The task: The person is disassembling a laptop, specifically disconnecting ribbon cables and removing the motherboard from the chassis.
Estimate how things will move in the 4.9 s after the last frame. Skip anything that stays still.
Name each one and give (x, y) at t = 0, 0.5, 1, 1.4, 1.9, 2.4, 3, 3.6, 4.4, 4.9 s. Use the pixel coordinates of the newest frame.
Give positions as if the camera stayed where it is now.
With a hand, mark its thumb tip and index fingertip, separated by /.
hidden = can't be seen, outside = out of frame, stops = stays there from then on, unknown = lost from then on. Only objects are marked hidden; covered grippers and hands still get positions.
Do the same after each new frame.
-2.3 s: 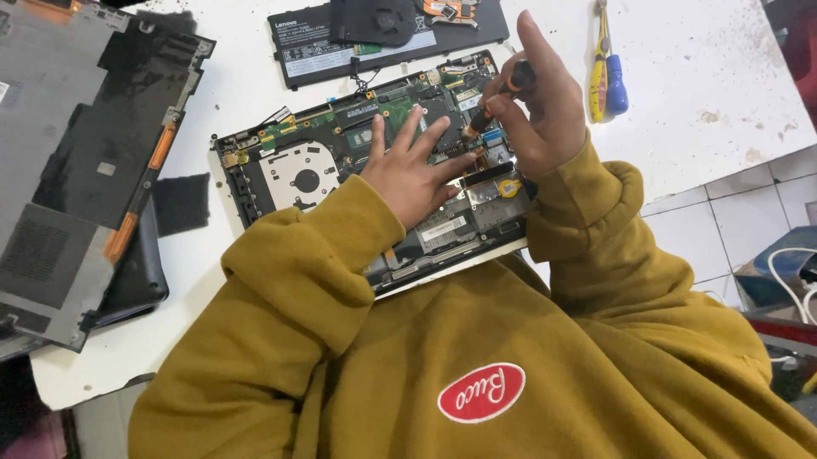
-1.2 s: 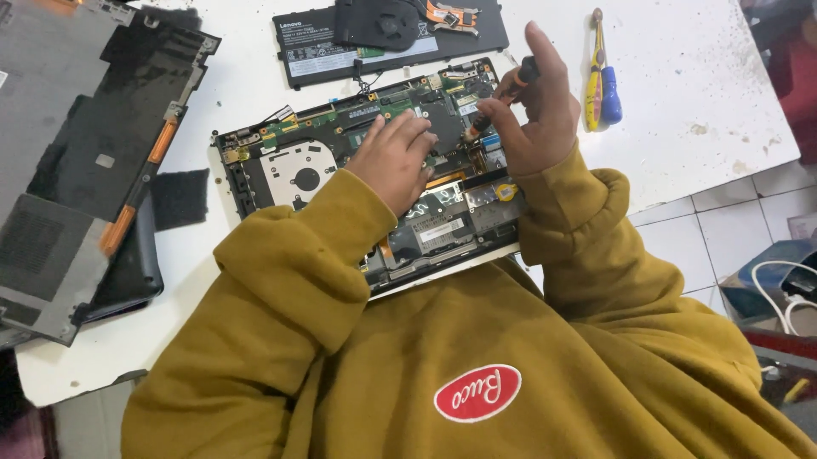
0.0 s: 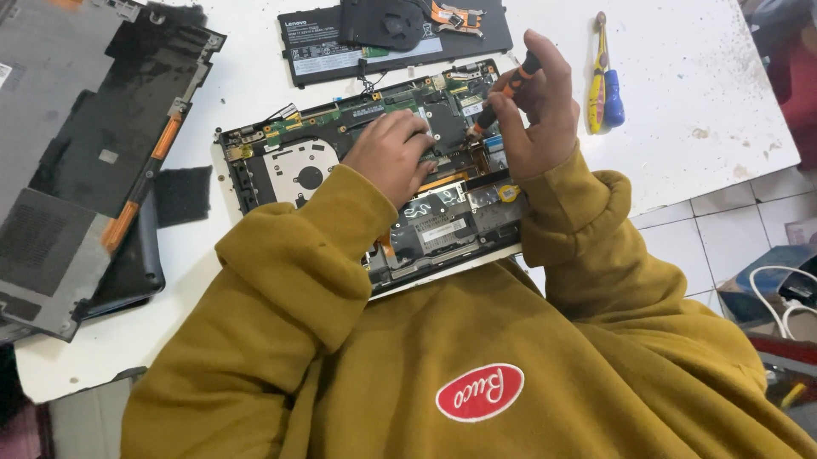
green laptop motherboard: (398, 107) (398, 107) (398, 107) (398, 107) (398, 107) (405, 121) (407, 119) (410, 112) (389, 29) (372, 45)
orange and black screwdriver: (502, 96) (499, 100) (520, 88) (514, 90) (493, 101) (535, 82) (557, 77) (607, 72) (623, 89) (540, 82)
left hand: (433, 166)/(430, 139) (427, 157)/(424, 134) (430, 151)/(427, 127) (448, 152)/(440, 154) (446, 142)/(449, 129) (400, 164)/(362, 92) (402, 176)/(358, 100) (397, 176)/(356, 95) (356, 125)/(291, 3) (354, 143)/(287, 36)
right hand: (502, 89)/(528, 39) (492, 96)/(523, 43) (514, 76)/(574, 15) (511, 77)/(561, 21) (484, 97)/(522, 46) (528, 73)/(588, 20) (552, 64)/(620, 15) (622, 48)/(709, 16) (640, 57)/(699, 30) (532, 90)/(545, 54)

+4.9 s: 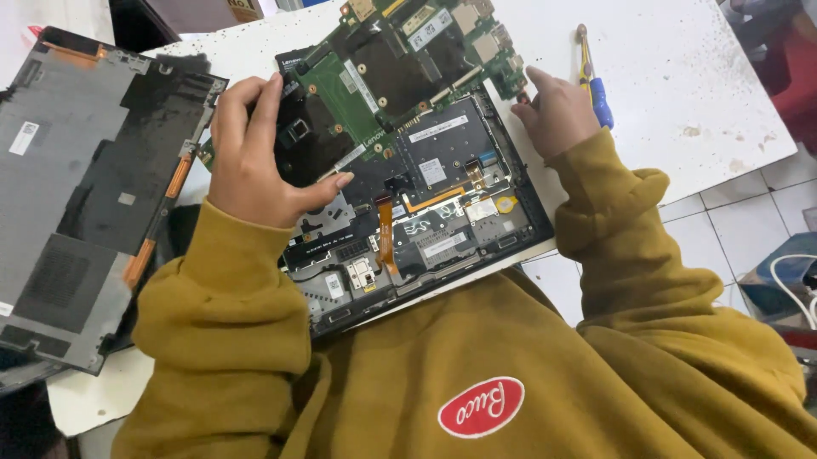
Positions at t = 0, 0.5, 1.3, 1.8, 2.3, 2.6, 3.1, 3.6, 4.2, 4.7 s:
green laptop motherboard: (351, 92) (340, 124) (392, 98) (420, 117) (375, 152) (343, 129) (343, 144) (340, 158) (354, 148) (342, 151)
orange and black screwdriver: (526, 97) (511, 104) hidden hidden (538, 128) stops
yellow toothbrush: (586, 66) (586, 66) (586, 66) (586, 66) (586, 66) (590, 69) (578, 65) (558, 78) (326, 217) (360, 167)
blue-handled screwdriver: (600, 97) (600, 97) (600, 97) (600, 97) (600, 97) (596, 89) (592, 82) (591, 81) (583, 100) (583, 100)
left hand: (349, 172)/(280, 81) (346, 185)/(278, 118) (387, 176)/(333, 82) (380, 190)/(323, 88) (300, 151)/(313, 164) (268, 151)/(270, 167) (288, 150)/(286, 173) (286, 150)/(290, 169) (289, 149)/(295, 163) (292, 146)/(301, 156)
right hand: (519, 105)/(528, 70) (502, 127)/(519, 134) (549, 98)/(536, 88) (532, 116)/(525, 102) (511, 126)/(505, 106) (563, 92)/(585, 86) (577, 100)/(597, 98) (585, 105)/(597, 100) (419, 219)/(407, 186) (421, 207)/(414, 165)

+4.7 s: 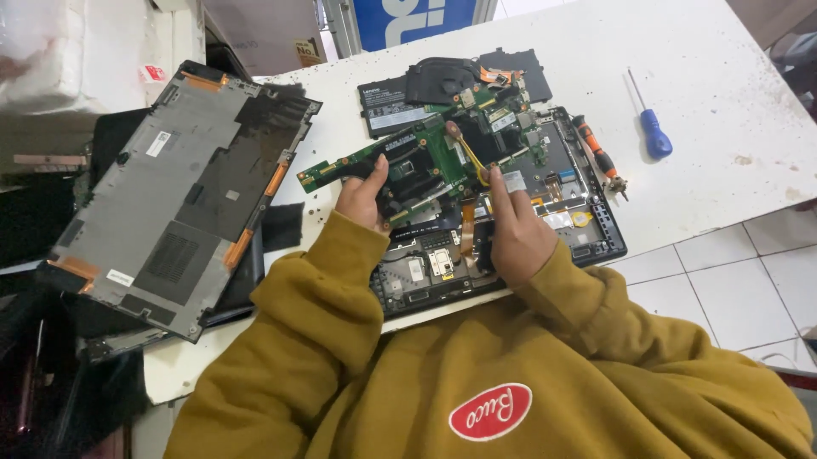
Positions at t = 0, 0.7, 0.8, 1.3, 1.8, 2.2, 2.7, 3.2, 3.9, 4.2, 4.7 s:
green laptop motherboard: (440, 153) (446, 164) (443, 150) (432, 139) (454, 158) (454, 159) (434, 145) (446, 147) (453, 152) (450, 148) (440, 135)
yellow toothbrush: (472, 158) (459, 170) (453, 177) (454, 183) (459, 175) (458, 173) (453, 177) (460, 172) (503, 141) (503, 134) (435, 200)
left hand: (376, 157)/(377, 169) (387, 172)/(383, 188) (376, 170)/(375, 182) (385, 160)/(391, 164) (401, 159)/(408, 175) (385, 164)/(388, 177) (378, 152)/(377, 177) (389, 165)/(397, 181) (386, 175)/(384, 197) (388, 180)/(387, 202) (389, 161)/(403, 167)
right hand: (485, 218)/(485, 177) (493, 221)/(477, 182) (493, 226)/(476, 188) (488, 227)/(475, 187) (486, 227)/(470, 184) (485, 226)/(471, 185) (486, 224)/(472, 183) (490, 220)/(478, 177) (518, 199)/(513, 154) (515, 204)/(510, 161) (480, 231)/(459, 193)

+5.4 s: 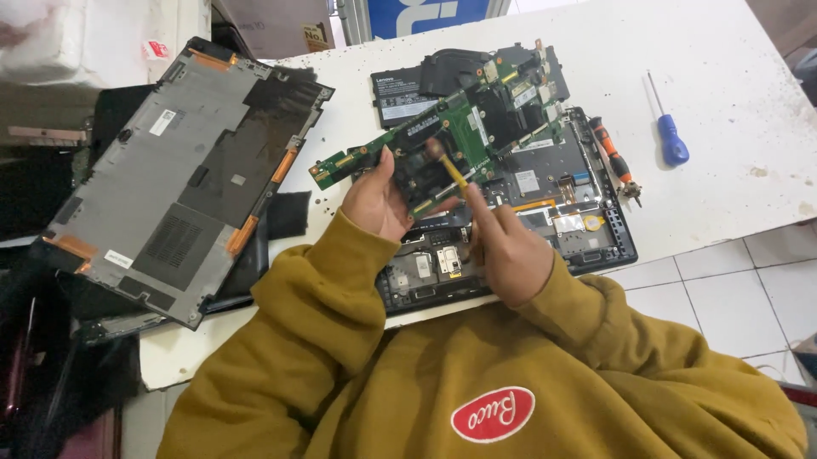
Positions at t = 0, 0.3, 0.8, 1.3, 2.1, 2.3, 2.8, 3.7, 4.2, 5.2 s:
green laptop motherboard: (461, 130) (449, 114) (432, 107) (430, 103) (431, 104) (436, 109) (434, 109) (463, 142) (467, 153) (432, 144)
yellow toothbrush: (460, 180) (453, 188) (473, 174) (446, 197) (472, 173) (492, 167) (497, 164) (508, 152) (501, 159) (632, 134)
left hand: (386, 150)/(423, 150) (372, 150)/(409, 146) (362, 142)/(404, 132) (362, 154)/(394, 147) (392, 159)/(405, 147) (400, 165)/(408, 151) (393, 167)/(396, 153) (424, 179)/(428, 164) (425, 192)/(422, 166) (367, 166)/(369, 160)
right hand: (484, 231)/(467, 191) (486, 234)/(464, 195) (501, 226)/(476, 188) (486, 233)/(460, 202) (506, 222)/(485, 183) (511, 219)/(497, 179) (519, 218)/(500, 177) (523, 211)/(513, 167) (516, 212)/(509, 167) (590, 181)/(616, 130)

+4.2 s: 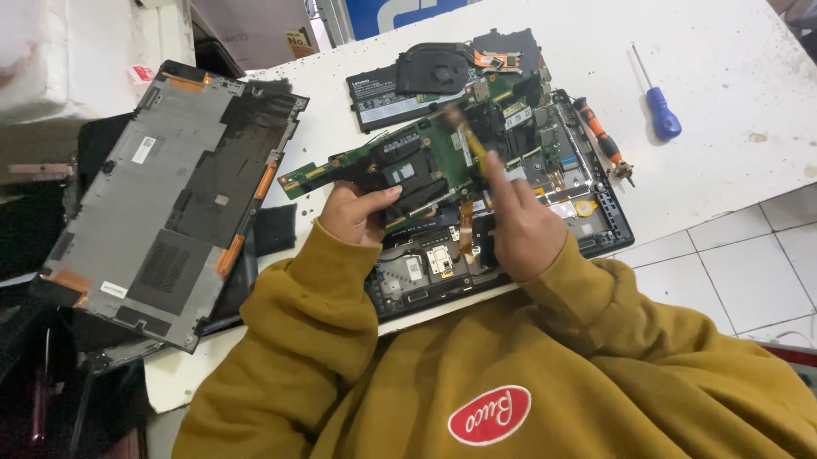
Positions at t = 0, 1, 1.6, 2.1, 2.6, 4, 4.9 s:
green laptop motherboard: (443, 149) (409, 143) (399, 137) (346, 133) (366, 136) (346, 133) (346, 133)
yellow toothbrush: (477, 152) (608, 113) (533, 167) (449, 201) (435, 194) (442, 198) (435, 205)
left hand: (404, 193)/(400, 167) (346, 172)/(348, 166) (328, 221)/(377, 146) (328, 150)/(393, 145) (341, 162)/(397, 148) (335, 158)/(378, 144) (342, 157)/(379, 150)
right hand: (499, 204)/(485, 159) (571, 166)/(592, 110) (510, 195)/(491, 175) (476, 224)/(463, 187) (472, 222)/(451, 189) stops

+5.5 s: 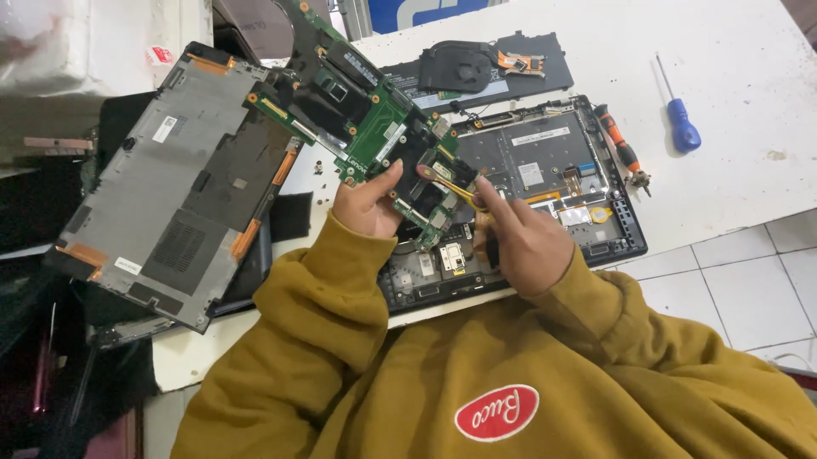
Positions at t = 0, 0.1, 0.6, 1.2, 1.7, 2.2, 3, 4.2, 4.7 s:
green laptop motherboard: (373, 128) (373, 127) (373, 128) (370, 124) (355, 123) (346, 117) (331, 114) (334, 113) (310, 106)
yellow toothbrush: (465, 195) (461, 199) (455, 208) (446, 218) (449, 220) (445, 228) (456, 218) stops
left hand: (399, 170)/(401, 153) (402, 175)/(401, 156) (403, 178)/(400, 158) (394, 174)/(394, 163) (384, 166)/(382, 161) (378, 156)/(378, 155) (358, 131)/(361, 125) (356, 146)/(345, 143) (340, 134)/(332, 128)
right hand: (496, 221)/(478, 183) (490, 228)/(472, 190) (479, 239)/(467, 201) (478, 243)/(461, 202) (480, 243)/(464, 204) (486, 244)/(460, 212) stops

